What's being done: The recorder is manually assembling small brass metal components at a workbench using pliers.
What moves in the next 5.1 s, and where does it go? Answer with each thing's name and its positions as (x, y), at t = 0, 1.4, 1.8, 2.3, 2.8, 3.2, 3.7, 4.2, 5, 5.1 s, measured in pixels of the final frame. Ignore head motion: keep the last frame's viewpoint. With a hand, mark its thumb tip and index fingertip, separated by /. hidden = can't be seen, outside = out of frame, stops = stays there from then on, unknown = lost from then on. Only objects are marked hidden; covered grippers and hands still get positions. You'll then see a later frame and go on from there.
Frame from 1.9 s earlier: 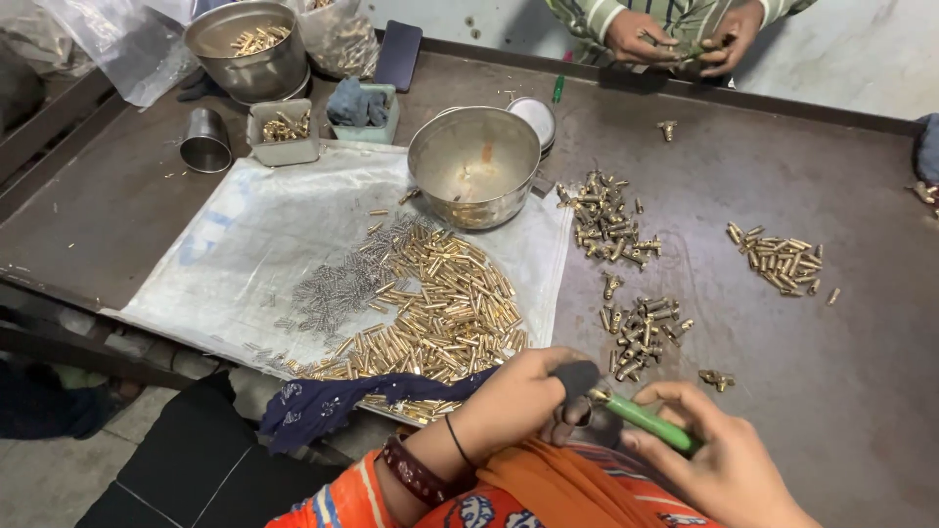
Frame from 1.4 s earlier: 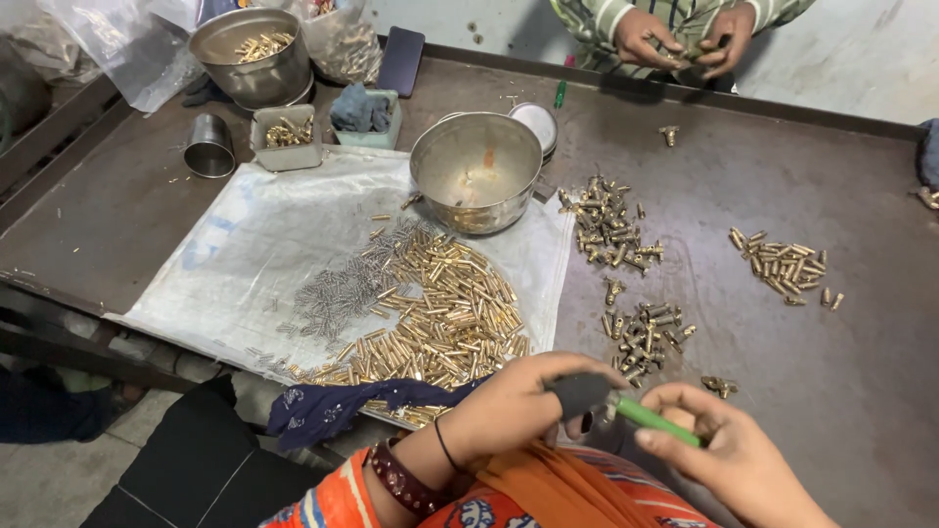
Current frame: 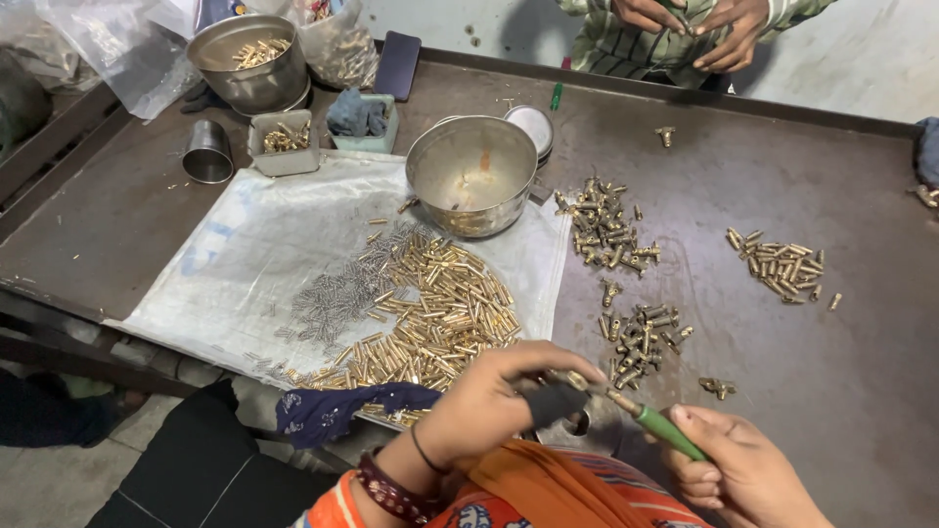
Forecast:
green-handled hand tool: (656, 422) (691, 381) (673, 392) (663, 407) (638, 405) (643, 415) (662, 412) (667, 420) stops
brass T-shaped fitting: (577, 383) hidden hidden hidden (567, 346) stops
brass T-shaped fitting: hidden (608, 329) (623, 374) (616, 385) (610, 391) (615, 397) (610, 393) (619, 395) (589, 384) (589, 386)
left hand: (578, 409)/(598, 389) (595, 353)/(621, 328) (606, 377)/(615, 364) (589, 382)/(613, 373) (598, 378)/(616, 380) (583, 400)/(620, 379) (590, 379)/(616, 378) (574, 407)/(621, 380) (571, 365)/(600, 350) (571, 364)/(601, 352)
right hand: (684, 411)/(660, 439) (708, 402)/(703, 389) (688, 422)/(677, 378) (672, 430)/(667, 386) (670, 428)/(667, 399) (671, 426)/(667, 428) (676, 435)/(682, 399) (671, 436)/(661, 410) (709, 435)/(688, 429) (706, 441)/(691, 427)

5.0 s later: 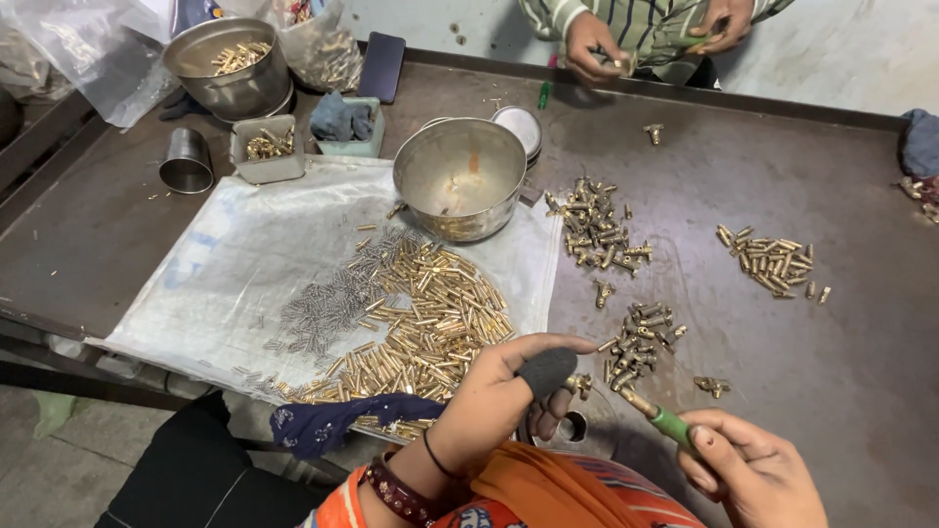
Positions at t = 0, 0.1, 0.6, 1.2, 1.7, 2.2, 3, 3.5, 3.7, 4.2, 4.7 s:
green-handled hand tool: (665, 421) (663, 421) (668, 424) (629, 428) (636, 409) (642, 416) (627, 412) (632, 423) (648, 414) (665, 410) (668, 406)
brass T-shaped fitting: (580, 386) (580, 387) (581, 390) (593, 412) (598, 398) (601, 400) (593, 397) (569, 383) (524, 364) stops
left hand: (561, 367)/(590, 351) (562, 366)/(591, 352) (563, 372)/(591, 363) (578, 406)/(606, 395) (574, 391)/(580, 415) (571, 391)/(576, 410) (546, 405)/(596, 377) (543, 408)/(594, 386) (522, 368)/(555, 351) (523, 351)/(544, 351) (525, 360)/(544, 356)
right hand: (700, 432)/(680, 425) (698, 438)/(682, 424) (673, 446)/(681, 413) (636, 445)/(645, 411) (646, 427)/(656, 390) (646, 437)/(653, 398) (645, 428)/(639, 413) (654, 415)/(634, 430) (672, 413)/(645, 414) (673, 427)/(670, 398) (670, 424)/(676, 391)

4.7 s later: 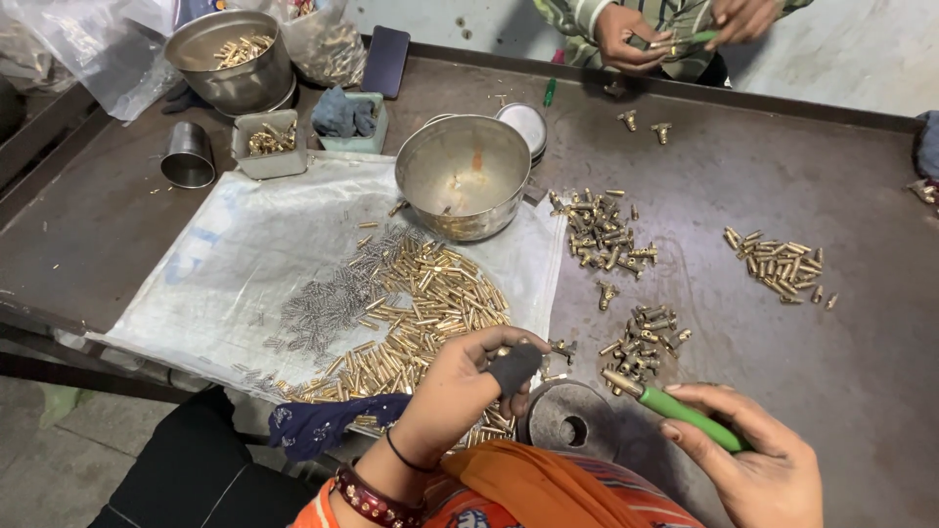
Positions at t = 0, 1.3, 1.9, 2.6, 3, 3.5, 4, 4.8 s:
green-handled hand tool: (672, 409) (749, 448) (743, 448) (660, 419) (629, 422) (653, 433) (641, 436) (728, 426)
brass T-shaped fitting: (522, 362) hidden hidden (572, 323) stops
brass T-shaped fitting: hidden hidden hidden (604, 383) (602, 403) (586, 404) (603, 408) (611, 386)
left hand: (528, 360)/(547, 356) (575, 322)/(578, 304) (618, 350)/(619, 342) (578, 419)/(623, 389) (557, 410)/(602, 389) (550, 402)/(587, 386) (555, 416)/(616, 391) (585, 372)/(585, 359)
right hand: (673, 428)/(681, 395) (755, 463)/(768, 444) (747, 464)/(760, 444) (660, 443)/(660, 400) (653, 429)/(644, 432) (655, 456)/(656, 419) (665, 429)/(651, 454) (753, 452)/(732, 442)

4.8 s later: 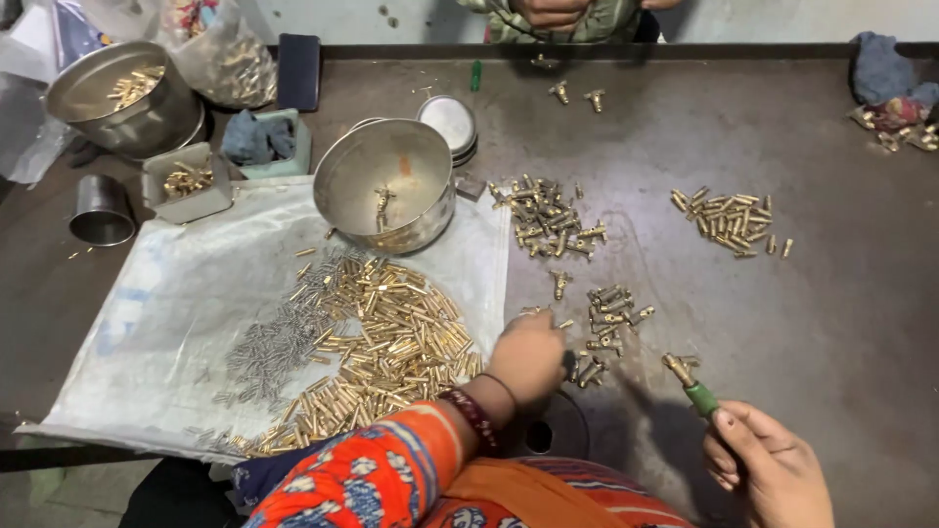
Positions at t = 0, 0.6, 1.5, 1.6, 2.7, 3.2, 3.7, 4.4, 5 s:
green-handled hand tool: (698, 396) (660, 405) (572, 437) (580, 435) (577, 424) (585, 433) (580, 439) (578, 443) (587, 441)
brass T-shaped fitting: (563, 390) (572, 371) (548, 421) (547, 420) (532, 422) (538, 427) (533, 448) (539, 436) (540, 445)
left hand: (552, 365)/(551, 351) (545, 383)/(570, 358) (535, 411)/(548, 414) (531, 412)/(543, 413) (521, 411)/(536, 403) (509, 427)/(539, 403) (490, 474)/(536, 433) (504, 464)/(533, 423) (505, 472)/(534, 429)
right hand: (725, 419)/(705, 411) (672, 427)/(669, 399) (600, 460)/(592, 430) (597, 456)/(600, 419) (600, 429)/(593, 434) (590, 449)/(584, 422) (605, 450)/(595, 448) (586, 459)/(581, 426) (585, 455)/(581, 441)

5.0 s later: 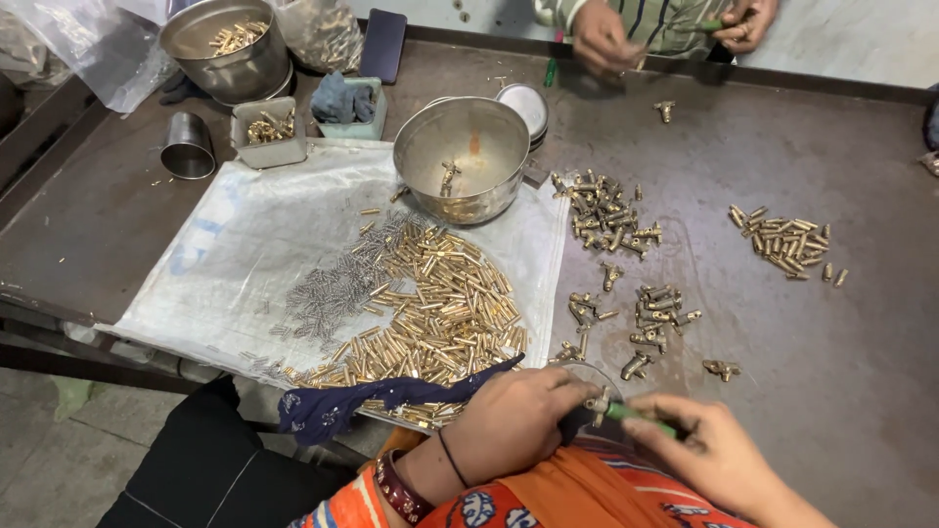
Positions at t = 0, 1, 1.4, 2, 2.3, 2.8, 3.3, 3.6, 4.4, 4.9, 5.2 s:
green-handled hand tool: (632, 417) (635, 416) (628, 418) (626, 412) (627, 413) (630, 411) (649, 413) (706, 404) (694, 374) (681, 375) (675, 385)
brass T-shaped fitting: (599, 405) (597, 406) (597, 407) (587, 402) (588, 402) (595, 400) (587, 368) (601, 331) (631, 354) (619, 365) (594, 366)
left hand: (560, 426)/(595, 389) (557, 427)/(595, 391) (559, 429)/(595, 395) (563, 408)/(599, 375) (567, 394)/(597, 385) (556, 417)/(594, 394) (547, 388)/(584, 365) (583, 339)/(599, 334) (598, 368)/(626, 341) (596, 383)/(614, 363) (582, 377)/(602, 359)
right hand: (630, 429)/(626, 417) (641, 432)/(635, 411) (637, 428)/(632, 414) (634, 433)/(636, 396) (633, 432)/(637, 398) (645, 424)/(638, 400) (664, 409)/(644, 412) (722, 402)/(696, 405) (671, 389)/(667, 367) (662, 396)/(651, 367) (659, 405)/(648, 372)

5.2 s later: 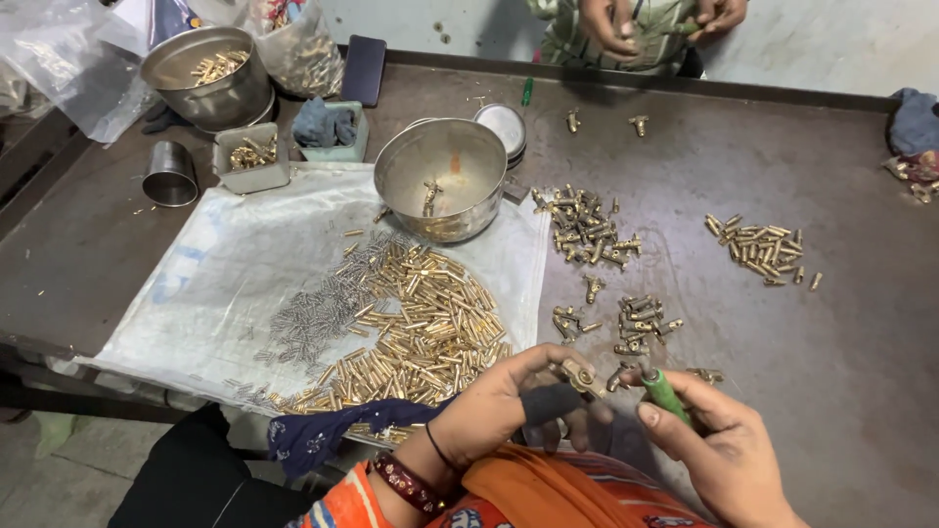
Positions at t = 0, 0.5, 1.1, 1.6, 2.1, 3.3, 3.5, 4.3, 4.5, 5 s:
green-handled hand tool: (663, 395) (658, 410) (655, 412) (635, 419) (614, 425) (637, 415) (633, 410) (629, 420) (627, 420) (619, 423)
brass T-shaped fitting: (581, 378) (572, 392) (567, 390) (562, 396) (557, 409) (550, 377) (548, 376) (556, 388) (559, 390) (573, 410)
left hand: (569, 390)/(589, 371) (568, 408)/(572, 378) (556, 413)/(566, 376) (554, 418)/(567, 384) (558, 426)/(582, 390) (533, 358)/(556, 375) (528, 354)/(550, 372) (536, 359)/(557, 380) (544, 362)/(560, 386) (562, 382)/(565, 411)
right hand: (648, 415)/(636, 382) (642, 428)/(641, 391) (639, 431)/(639, 394) (624, 437)/(621, 397) (607, 441)/(599, 410) (641, 436)/(630, 406) (642, 434)/(630, 411) (630, 442)/(623, 415) (629, 443)/(622, 410) (615, 439)/(623, 406)

